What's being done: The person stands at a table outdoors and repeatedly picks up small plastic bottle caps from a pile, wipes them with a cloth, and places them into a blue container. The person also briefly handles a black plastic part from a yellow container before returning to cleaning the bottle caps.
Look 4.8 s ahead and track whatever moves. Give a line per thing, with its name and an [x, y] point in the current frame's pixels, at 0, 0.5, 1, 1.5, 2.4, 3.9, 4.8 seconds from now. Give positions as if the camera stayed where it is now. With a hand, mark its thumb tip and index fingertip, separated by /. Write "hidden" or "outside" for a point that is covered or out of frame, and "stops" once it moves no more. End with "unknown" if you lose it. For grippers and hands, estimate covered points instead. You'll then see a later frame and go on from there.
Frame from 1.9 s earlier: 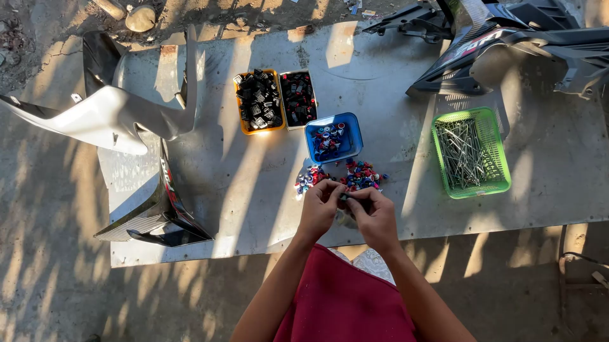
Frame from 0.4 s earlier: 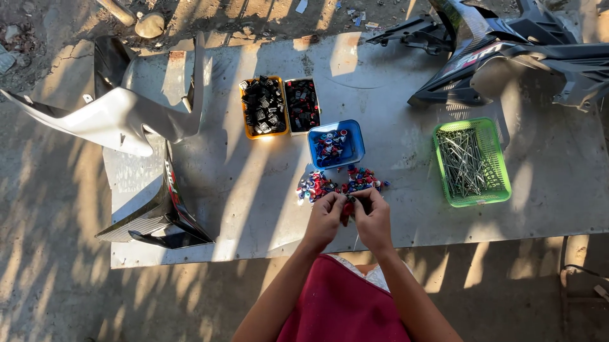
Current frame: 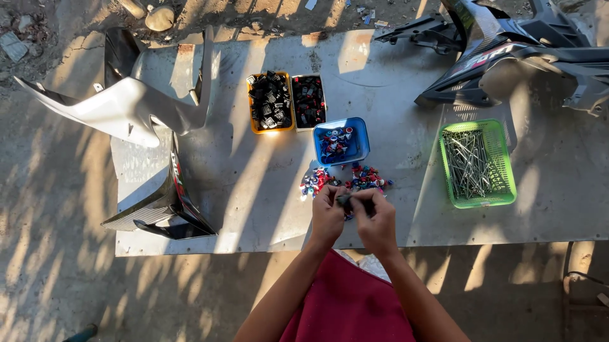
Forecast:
gray-green cloth: [347, 202] [383, 196] [405, 200] [401, 212] [379, 215] [352, 190] [355, 179]
small red cap: [357, 200] [365, 195] hidden hidden [369, 199] [317, 142] hidden
left hand: [344, 187]/[348, 197] [359, 189]/[365, 196] [391, 197]/[396, 199] [385, 209]/[390, 206] [371, 204]/[376, 209] [320, 141]/[317, 145] [350, 177]/[350, 171]
right hand: [355, 199]/[352, 198] [398, 187]/[392, 185] [406, 191]/[399, 188] [402, 198]/[398, 200] [388, 207]/[384, 206] [368, 185]/[364, 185] [365, 170]/[362, 169]

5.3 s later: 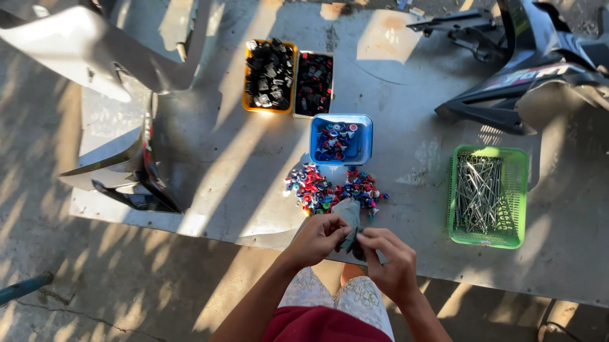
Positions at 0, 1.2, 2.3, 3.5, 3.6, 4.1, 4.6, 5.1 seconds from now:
gray-green cloth: [348, 224] [334, 292] [357, 273] [371, 261] [371, 258] [353, 273] [346, 267] [354, 264]
left hand: [350, 232]/[350, 239] [349, 258]/[351, 272] [346, 243]/[343, 283] [364, 277]/[363, 296] [358, 274]/[367, 295] [358, 281]/[361, 244] [340, 254]/[349, 242] [364, 279]/[363, 278]
right hand: [361, 247]/[359, 239] [350, 290]/[334, 293] [359, 270]/[354, 260] [384, 253]/[373, 248] [383, 250]/[375, 243] [364, 262]/[353, 257] [354, 258]/[352, 251] [363, 249]/[359, 230]

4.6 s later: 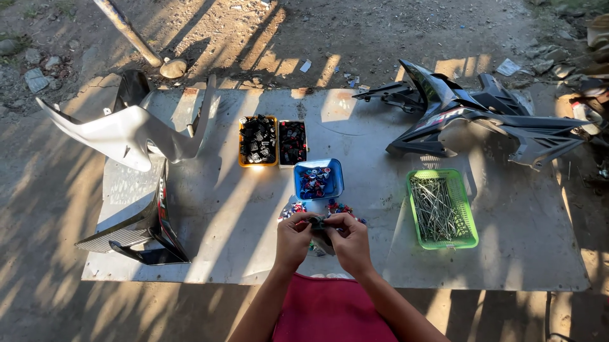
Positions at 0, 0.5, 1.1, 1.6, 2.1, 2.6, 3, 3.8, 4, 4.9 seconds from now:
gray-green cloth: [322, 235] [329, 241] [334, 234] [334, 240] [331, 248] [339, 219] [335, 214] [334, 197] [338, 210] [335, 219]
small red cap: [328, 221] [327, 220] hidden hidden [324, 220] [296, 192] hidden hidden hidden hidden
left hand: [316, 225]/[320, 215] [330, 224]/[329, 221] [324, 227]/[322, 232] [326, 233]/[326, 229] [324, 224]/[323, 223] [302, 190]/[298, 194] [320, 198]/[316, 198] [331, 206]/[327, 196] [329, 209]/[326, 203] [331, 205]/[333, 205]
right hand: [326, 229]/[323, 221] [333, 227]/[328, 216] [322, 236]/[321, 226] [327, 225]/[329, 233] [333, 220]/[326, 232] [360, 200]/[361, 203] [356, 198]/[344, 203] [336, 200]/[332, 187] [337, 209]/[334, 201] [340, 207]/[336, 206]

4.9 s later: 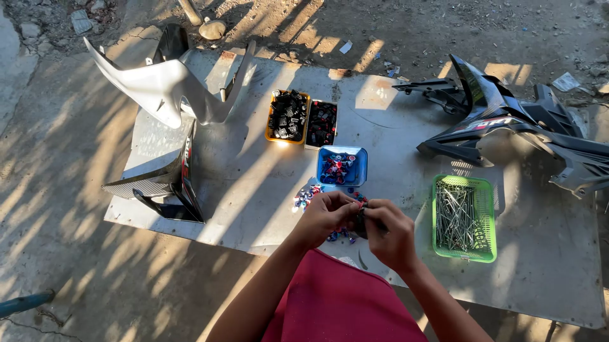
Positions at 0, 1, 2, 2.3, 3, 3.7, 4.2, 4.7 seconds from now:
gray-green cloth: [358, 223] [365, 230] [359, 221] [360, 216] [354, 204] [345, 200] stops
small red cap: [362, 204] [371, 215] hidden hidden hidden [323, 151] hidden hidden
left hand: [356, 208]/[358, 207] [367, 222]/[373, 208] [356, 203]/[356, 203] [356, 203]/[353, 203] [354, 200]/[351, 197] [321, 151]/[321, 147] [330, 200]/[326, 196] [328, 200]/[326, 195]
right hand: [366, 212]/[362, 210] [381, 211]/[375, 204] [362, 211]/[358, 215] [355, 213]/[356, 219] [351, 206]/[352, 211] [365, 203]/[360, 199] [358, 207]/[352, 205] [361, 203]/[361, 202]

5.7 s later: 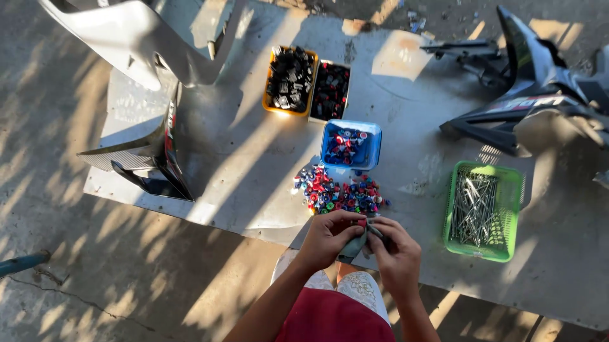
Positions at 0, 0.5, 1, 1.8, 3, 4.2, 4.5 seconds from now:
gray-green cloth: [358, 243] [366, 269] [368, 268] [360, 257] [351, 267] [382, 247] [382, 263]
small red cap: [362, 223] [373, 257] [375, 246] [359, 237] [351, 253] hidden hidden
left hand: [360, 232]/[366, 218] [368, 268]/[371, 258] [378, 255]/[377, 243] [357, 250]/[361, 226] [348, 247]/[352, 257] [372, 234]/[369, 228] [367, 232]/[369, 223]
right hand: [370, 237]/[369, 227] [383, 261]/[373, 247] [387, 259]/[372, 251] [372, 249]/[366, 234] [360, 256]/[357, 254] [371, 255]/[383, 253] [401, 247]/[417, 240]

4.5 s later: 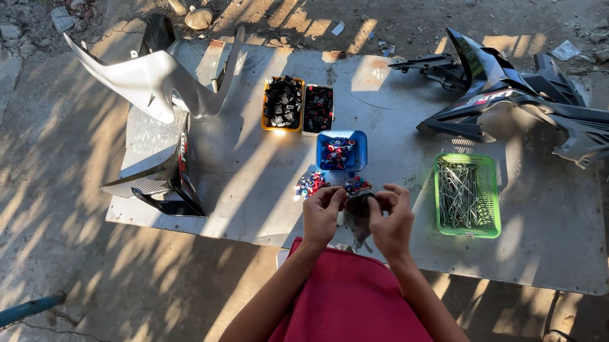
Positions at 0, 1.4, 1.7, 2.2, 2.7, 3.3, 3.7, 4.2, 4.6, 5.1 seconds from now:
gray-green cloth: [359, 215] [342, 186] [343, 187] [342, 188] [353, 200] [344, 205] [352, 199] [355, 198] [353, 195] [354, 201]
small gold cap: hidden hidden hidden [338, 192] [340, 197] [337, 188] [354, 183] [354, 182] hidden hidden
left hand: [343, 192]/[345, 187] [333, 166]/[330, 167] [331, 173]/[331, 168] [338, 196]/[342, 188] [338, 209]/[338, 195] [343, 190]/[341, 179] [356, 188]/[351, 181] [354, 188]/[354, 177] [343, 188]/[348, 190] [344, 176]/[351, 204]
right hand: [371, 199]/[381, 191] [355, 175]/[354, 173] [351, 190]/[349, 175] [348, 197]/[342, 188] [367, 194]/[364, 184] [351, 188]/[346, 190] [366, 188]/[352, 186] [357, 192]/[352, 190] [348, 190]/[343, 194] [342, 203]/[347, 182]

